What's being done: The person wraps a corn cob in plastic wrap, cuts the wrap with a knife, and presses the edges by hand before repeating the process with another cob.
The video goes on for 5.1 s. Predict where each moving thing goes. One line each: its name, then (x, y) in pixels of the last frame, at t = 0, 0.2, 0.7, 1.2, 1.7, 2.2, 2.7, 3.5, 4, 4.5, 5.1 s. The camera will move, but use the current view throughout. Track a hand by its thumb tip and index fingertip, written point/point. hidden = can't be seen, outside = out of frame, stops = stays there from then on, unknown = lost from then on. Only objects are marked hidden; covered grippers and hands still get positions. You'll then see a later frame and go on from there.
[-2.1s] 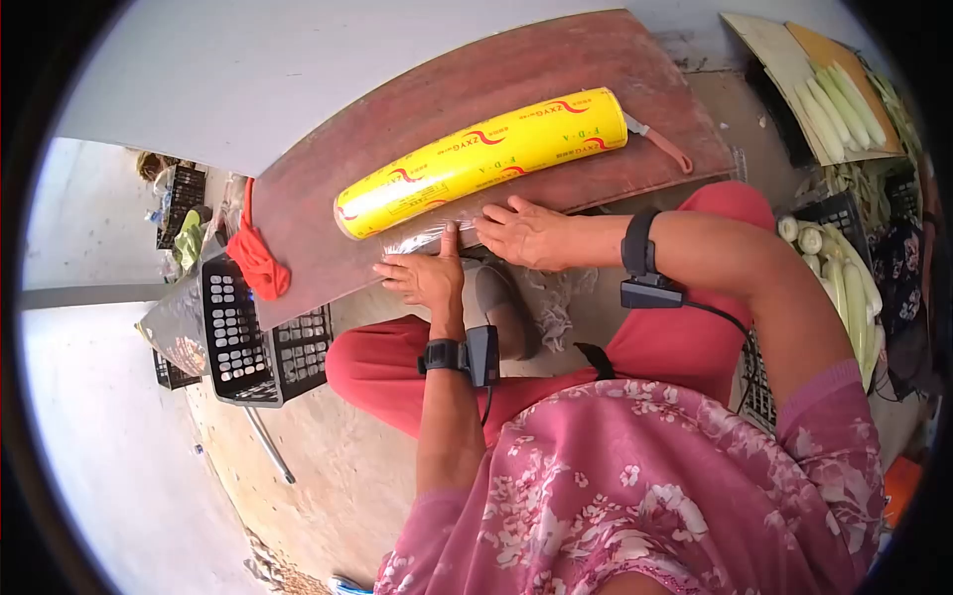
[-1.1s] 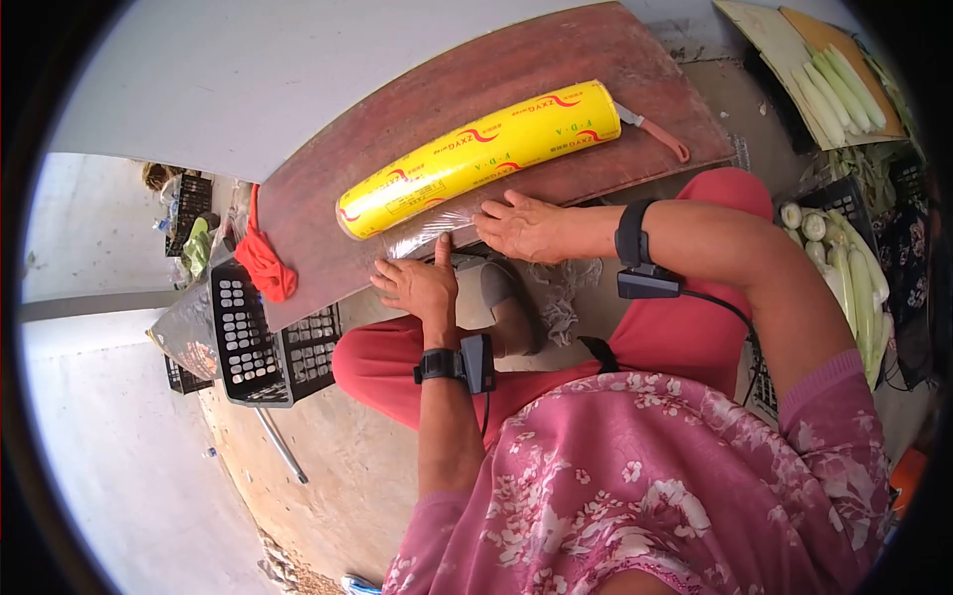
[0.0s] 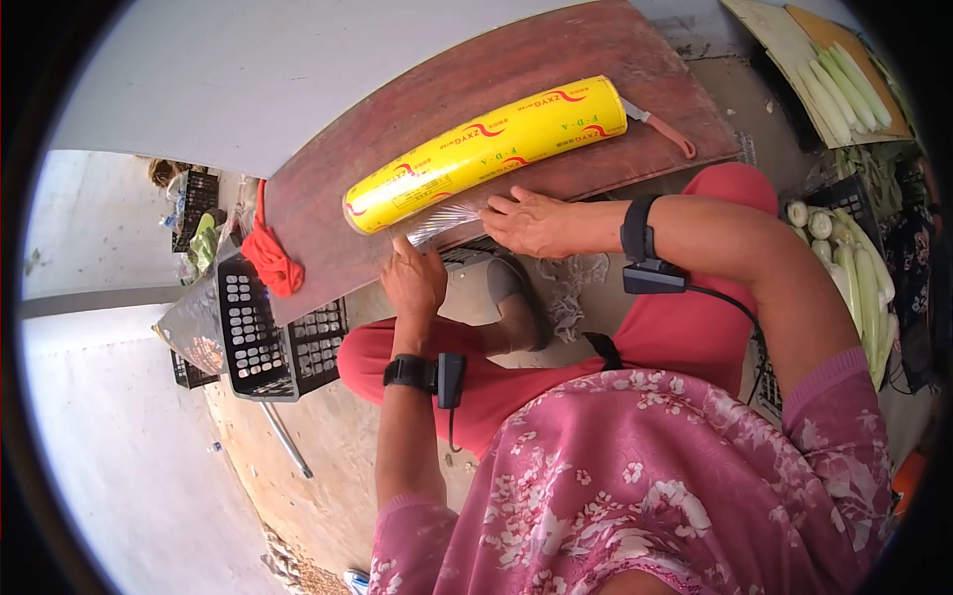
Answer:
pale corn cob: (823, 107) (823, 107) (823, 107) (823, 107) (823, 107) (822, 102) (829, 99) (530, 79) (392, 237) (417, 227) (423, 220)
left hand: (434, 249)/(408, 250) (453, 213)/(396, 231) (478, 208)/(407, 233) (483, 213)/(405, 233) (480, 216)/(405, 234) (472, 223)/(401, 241) (474, 224)/(402, 241) (483, 220)/(407, 241) (485, 227)/(410, 240) (483, 224)/(409, 241) (481, 237)/(409, 247)
right hand: (524, 240)/(497, 226) (519, 241)/(494, 225) (519, 245)/(498, 229) (570, 230)/(556, 219) (747, 94)/(738, 71) (830, 130)/(846, 125) (822, 115)/(836, 116) (565, 124)/(531, 104) (418, 256)/(410, 229) (451, 226)/(423, 200) (453, 219)/(426, 196)

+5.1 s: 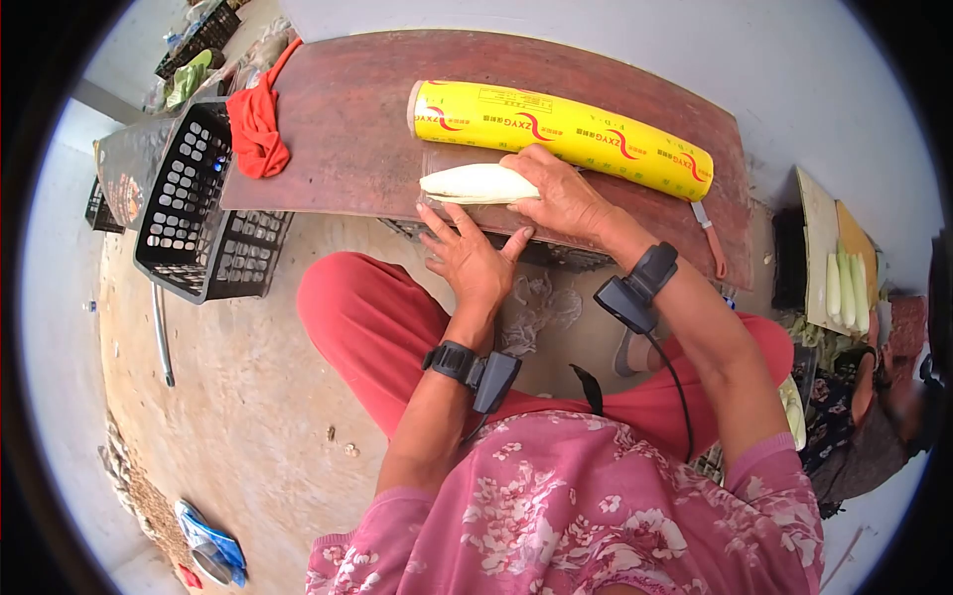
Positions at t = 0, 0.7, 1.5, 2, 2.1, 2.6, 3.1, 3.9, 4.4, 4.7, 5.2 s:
pale corn cob: (482, 184) (487, 185) (510, 183) (510, 176) (508, 176) (509, 172) (509, 174) (512, 173) (507, 170) stops
left hand: (524, 235)/(443, 202) (431, 188)/(427, 153) (498, 208)/(500, 164) (500, 197)/(498, 155) (498, 196)/(495, 155) (500, 193)/(496, 152) (499, 195)/(495, 152) (530, 197)/(498, 156) (530, 191)/(502, 151) stops
right hand: (518, 204)/(505, 165) (523, 203)/(505, 167) (589, 193)/(591, 170) (566, 210)/(571, 198) (561, 211)/(563, 199) (546, 209)/(546, 206) (556, 220)/(559, 215) (553, 178)/(559, 171) (558, 168)/(564, 163) (581, 186)/(579, 173) (534, 194)/(520, 159)

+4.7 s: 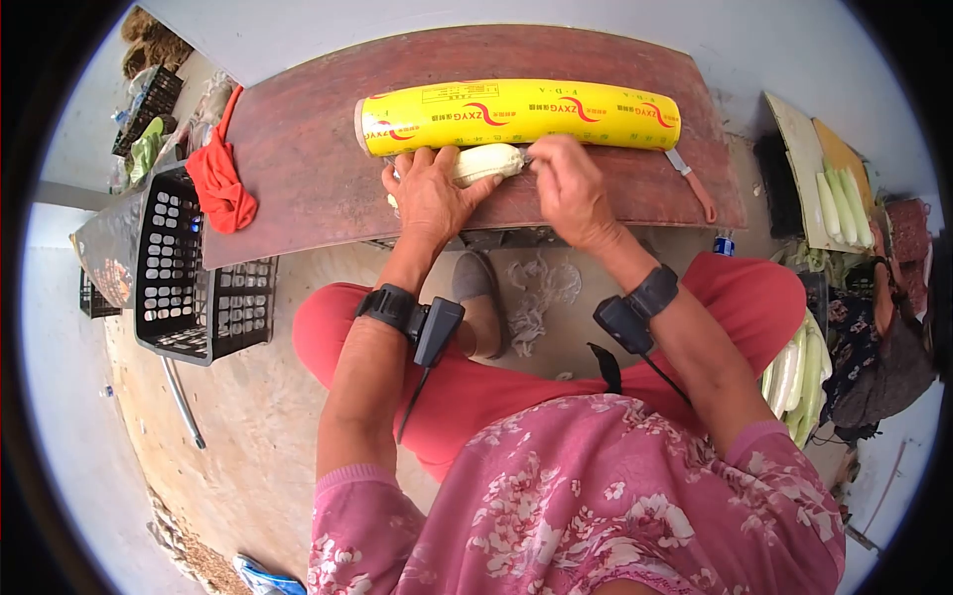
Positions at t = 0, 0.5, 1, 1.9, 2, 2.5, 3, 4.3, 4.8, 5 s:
left hand: (494, 180)/(457, 148) (491, 179)/(458, 147) (375, 206)/(367, 199) (382, 204)/(392, 205) (383, 197)/(391, 198) (401, 187)/(396, 180) (439, 197)/(415, 171) (429, 181)/(423, 173) (430, 170)/(423, 169) (428, 169)/(423, 168)
right hand: (543, 165)/(537, 153) (499, 184)/(476, 153) (488, 176)/(472, 154) (490, 176)/(475, 157) (490, 177)/(476, 159) (489, 177)/(475, 157) (491, 178)/(478, 159) (488, 171)/(480, 157) (482, 162)/(473, 145) (484, 162)/(476, 151)

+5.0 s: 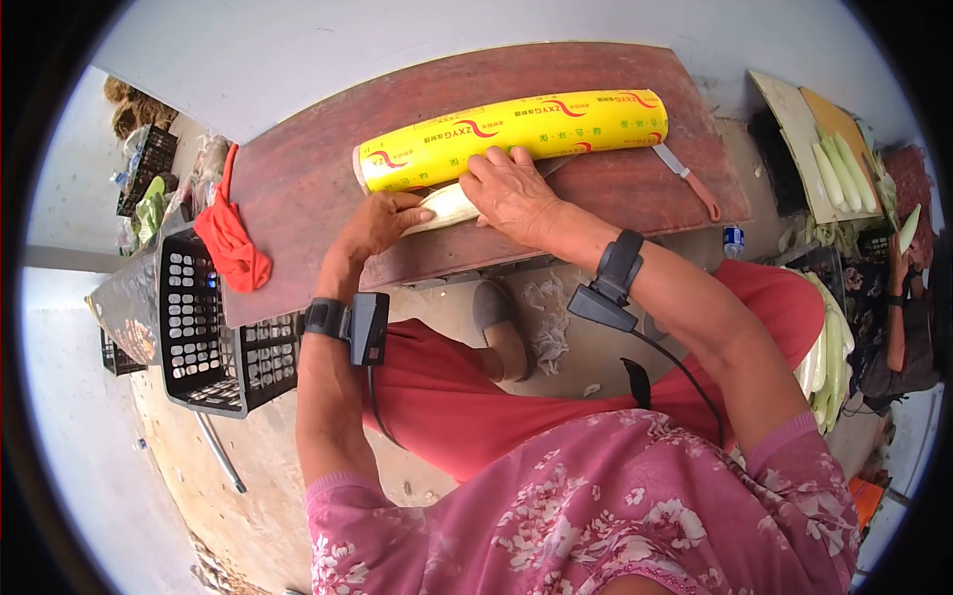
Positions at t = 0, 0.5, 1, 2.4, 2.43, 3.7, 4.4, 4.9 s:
left hand: (432, 215)/(427, 212) (428, 210)/(421, 215) (336, 212)/(333, 213) (474, 227)/(450, 188) (475, 227)/(451, 188) (493, 239)/(474, 184) (493, 221)/(472, 175) (490, 222)/(473, 177)
right hand: (484, 202)/(475, 191) (482, 204)/(477, 193) (478, 203)/(471, 190) (531, 150)/(525, 129) (526, 163)/(519, 138) (481, 206)/(477, 193) (623, 167)/(629, 148) (696, 188)/(703, 183)

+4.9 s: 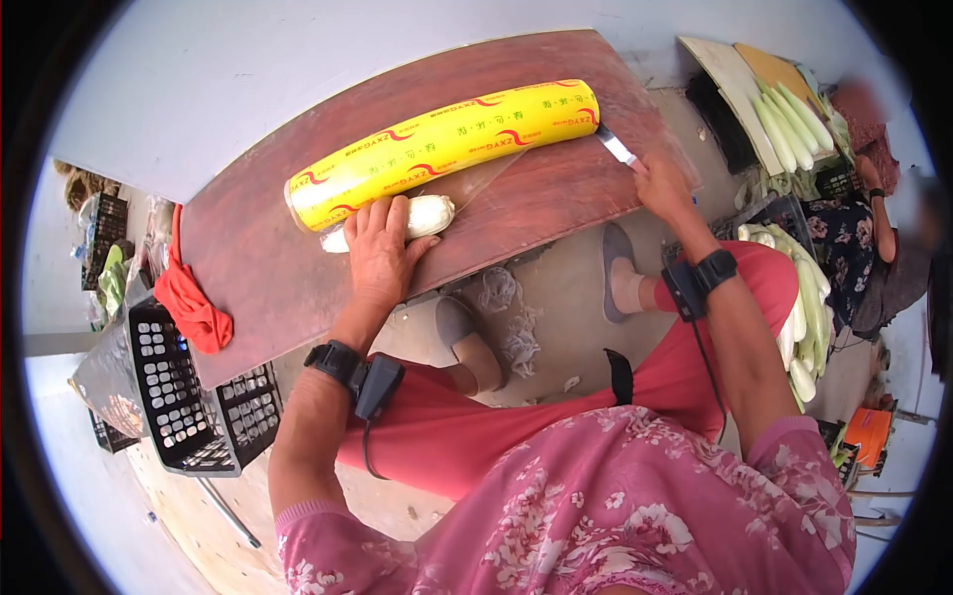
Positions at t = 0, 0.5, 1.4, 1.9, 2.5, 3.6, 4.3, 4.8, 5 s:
knife with a pink handle: (633, 162) (623, 211) (499, 198) (487, 197) (489, 211) (535, 196) (396, 203) stops
left hand: (432, 241)/(406, 200) (430, 241)/(404, 200) (430, 240)/(405, 200) (431, 239)/(406, 199) (430, 239)/(405, 200) (427, 235)/(409, 197) (427, 234)/(406, 190) (401, 241)/(376, 197) (397, 242)/(360, 209)
right hand: (640, 164)/(646, 159) (652, 237)/(645, 212) (515, 199)/(512, 201) (499, 205)/(497, 208) (507, 222)/(507, 222) (559, 230)/(555, 202) (430, 224)/(410, 196) stops

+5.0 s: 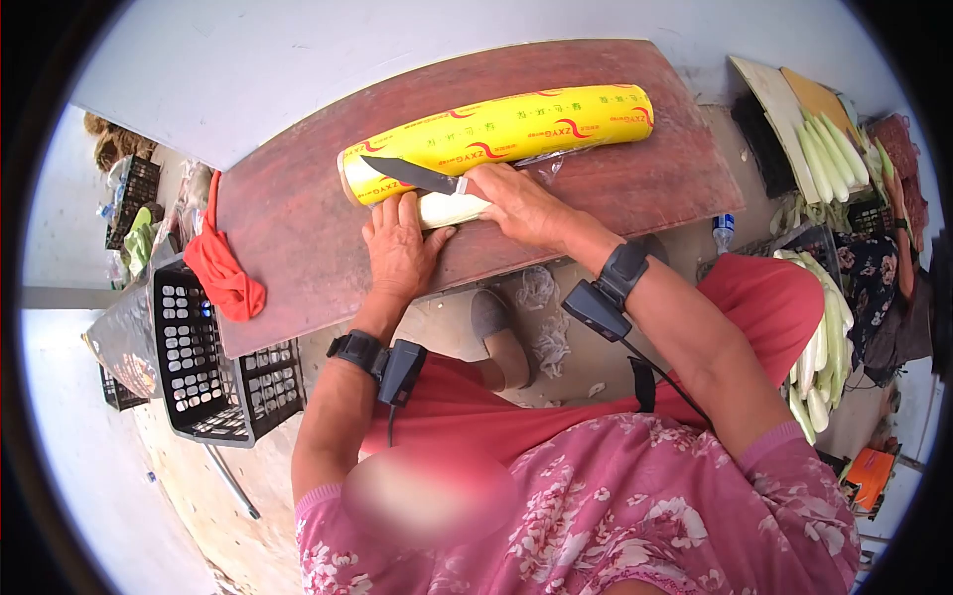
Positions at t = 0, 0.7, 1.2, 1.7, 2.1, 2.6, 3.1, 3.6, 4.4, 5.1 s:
yellow roll of plastic wrap: (494, 134) (494, 134) (494, 134) (494, 134) (494, 134) (494, 134) (494, 134) (491, 119) stops
pale corn cob: (436, 210) (439, 205) (436, 205) (444, 199) (442, 200) (447, 194) (447, 195) (446, 186) stops
knife with a pink handle: (456, 186) (459, 210) (457, 207) (461, 208) (465, 205) (554, 134) (526, 103) (513, 85) (566, 176) (523, 159)
left hand: (449, 230)/(415, 193) (451, 234)/(405, 208) (421, 237)/(387, 216) (439, 222)/(430, 200) (469, 224)/(459, 176) (470, 214)/(458, 172) (465, 218)/(460, 174) (460, 205)/(456, 164) (470, 206)/(462, 162) (470, 206)/(461, 160)
right hand: (483, 210)/(472, 185) (483, 209)/(456, 184) (488, 205)/(464, 188) (485, 205)/(462, 188) (483, 204)/(463, 180) (558, 170)/(566, 160) (539, 126)/(536, 111) (528, 103)/(522, 87) (594, 194)/(583, 175) (536, 174)/(532, 169)

